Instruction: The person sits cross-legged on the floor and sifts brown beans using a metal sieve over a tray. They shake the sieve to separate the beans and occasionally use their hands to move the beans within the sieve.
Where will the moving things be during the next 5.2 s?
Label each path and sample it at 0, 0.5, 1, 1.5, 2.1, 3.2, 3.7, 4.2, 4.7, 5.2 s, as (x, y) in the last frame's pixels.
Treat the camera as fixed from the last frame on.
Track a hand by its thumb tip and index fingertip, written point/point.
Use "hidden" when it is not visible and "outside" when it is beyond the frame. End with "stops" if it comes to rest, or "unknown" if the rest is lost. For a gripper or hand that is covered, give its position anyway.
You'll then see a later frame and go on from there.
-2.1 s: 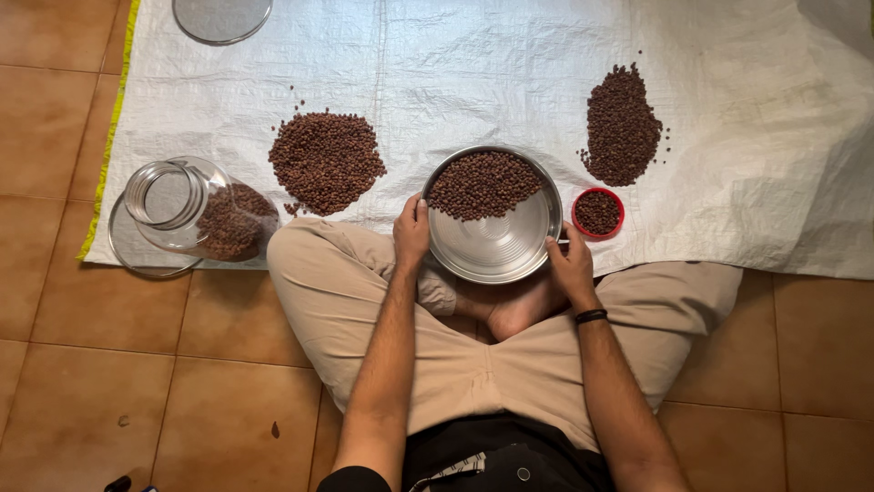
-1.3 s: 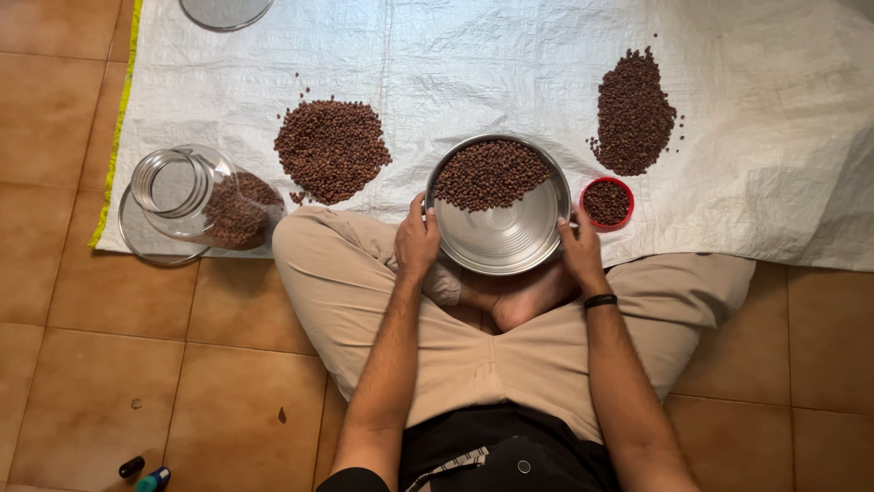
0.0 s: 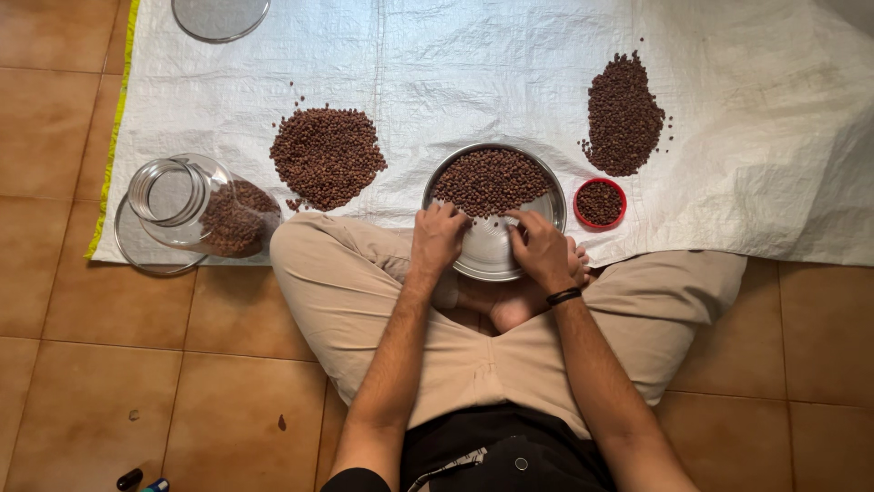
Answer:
small bunch of brown beans: (488, 216) (487, 221) (487, 221) (488, 224) (485, 228) (484, 250) (477, 258) (482, 267) (485, 273) (489, 277)
left hand: (462, 227)/(467, 221) (470, 231)/(474, 225) (473, 236)/(470, 228) (454, 207)/(458, 216) (469, 232)/(466, 224) (467, 235)/(466, 223) (469, 250)/(469, 245) (466, 252)/(469, 252) (409, 207)/(424, 204) (466, 263)/(466, 254)
right hand: (509, 229)/(507, 212) (507, 232)/(504, 212) (514, 229)/(512, 216) (508, 232)/(508, 224) (513, 234)/(502, 218) (509, 254)/(489, 237) (492, 256)/(483, 251) (509, 261)/(486, 248) (499, 262)/(474, 251) (515, 259)/(495, 245)

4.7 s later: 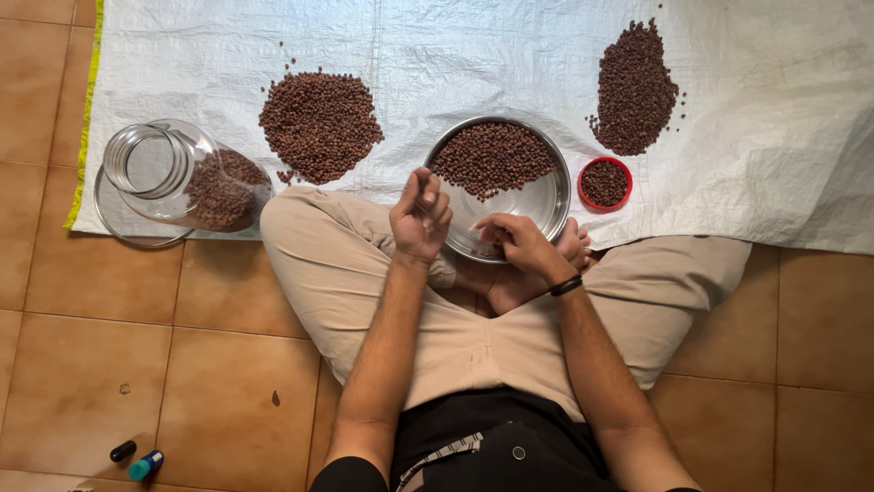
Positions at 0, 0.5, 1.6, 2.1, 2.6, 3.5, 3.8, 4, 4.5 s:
small bunch of brown beans: (488, 247) (491, 251) (491, 251) (487, 249) (490, 253) (488, 207) (488, 206) (486, 205) (499, 208)
left hand: (410, 176)/(426, 174) (467, 235)/(468, 226) (459, 191)/(476, 195) (469, 192)/(479, 202) (470, 192)/(486, 226) (466, 201)/(472, 191) (466, 203)/(467, 195) (475, 201)/(477, 189) (485, 196)/(490, 192)
right hand: (502, 236)/(477, 224) (519, 233)/(500, 218) (508, 237)/(502, 225) (502, 246)/(493, 233) (498, 218)/(502, 202) (517, 203)/(512, 191) (505, 198)/(503, 192) (504, 203)/(500, 197) (521, 203)/(519, 197)

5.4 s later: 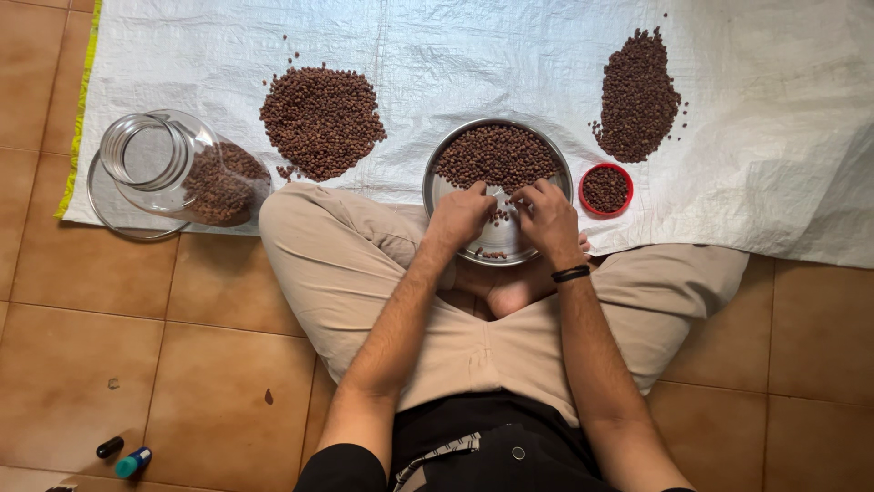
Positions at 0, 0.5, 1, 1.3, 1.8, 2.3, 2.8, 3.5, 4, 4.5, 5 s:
small bunch of brown beans: (500, 213) (485, 205) (484, 201) (486, 208) (485, 205) (493, 208) (488, 217) (497, 203) stops
left hand: (488, 211)/(490, 210) (453, 182)/(454, 191) (473, 196)/(477, 188) (475, 200)/(479, 197) (473, 199)/(473, 197) (448, 170)/(455, 190) (479, 177)/(496, 211) (465, 199)/(465, 195) (457, 173)/(462, 182) (497, 187)/(501, 184) (497, 188)/(493, 184)
right hand: (517, 206)/(515, 199) (503, 205)/(506, 200) (492, 205)/(494, 199) (494, 205)/(499, 201) (494, 203)/(494, 198) (531, 181)/(527, 175) (494, 199)/(486, 192) (531, 200)/(524, 186) (512, 189)/(515, 187) (518, 193)/(524, 190) (510, 201)/(508, 194)

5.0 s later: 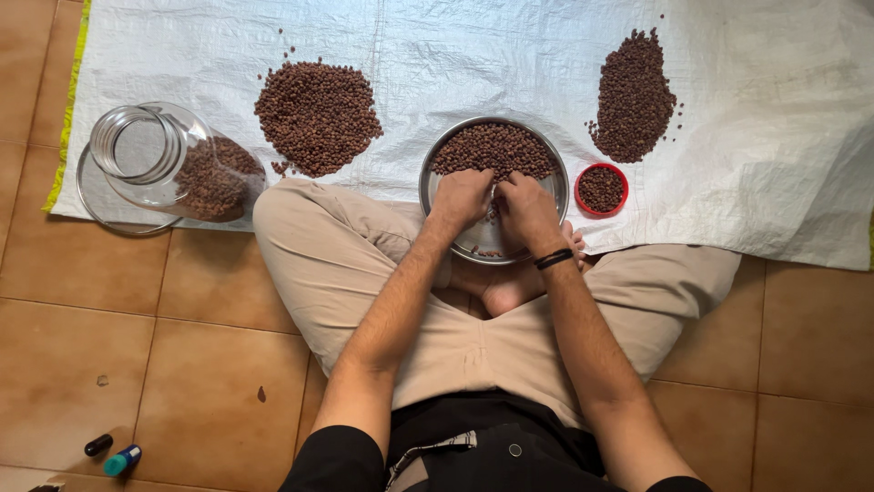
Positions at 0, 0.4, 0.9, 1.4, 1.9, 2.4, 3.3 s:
small bunch of brown beans: (493, 206) (485, 206) (492, 209) (480, 205) (494, 207) (494, 213) (499, 246)
left hand: (489, 187)/(485, 184) (456, 162)/(462, 176) (477, 158)/(490, 196) (434, 152)/(451, 180) (479, 175)/(477, 199) (474, 216)/(477, 213) (471, 222)/(476, 213)
right hand: (502, 201)/(500, 194) (501, 200)/(503, 196) (510, 179)/(511, 174) (499, 197)/(504, 195) (520, 196)/(515, 185) (518, 208)/(509, 189) (529, 219)/(514, 203)

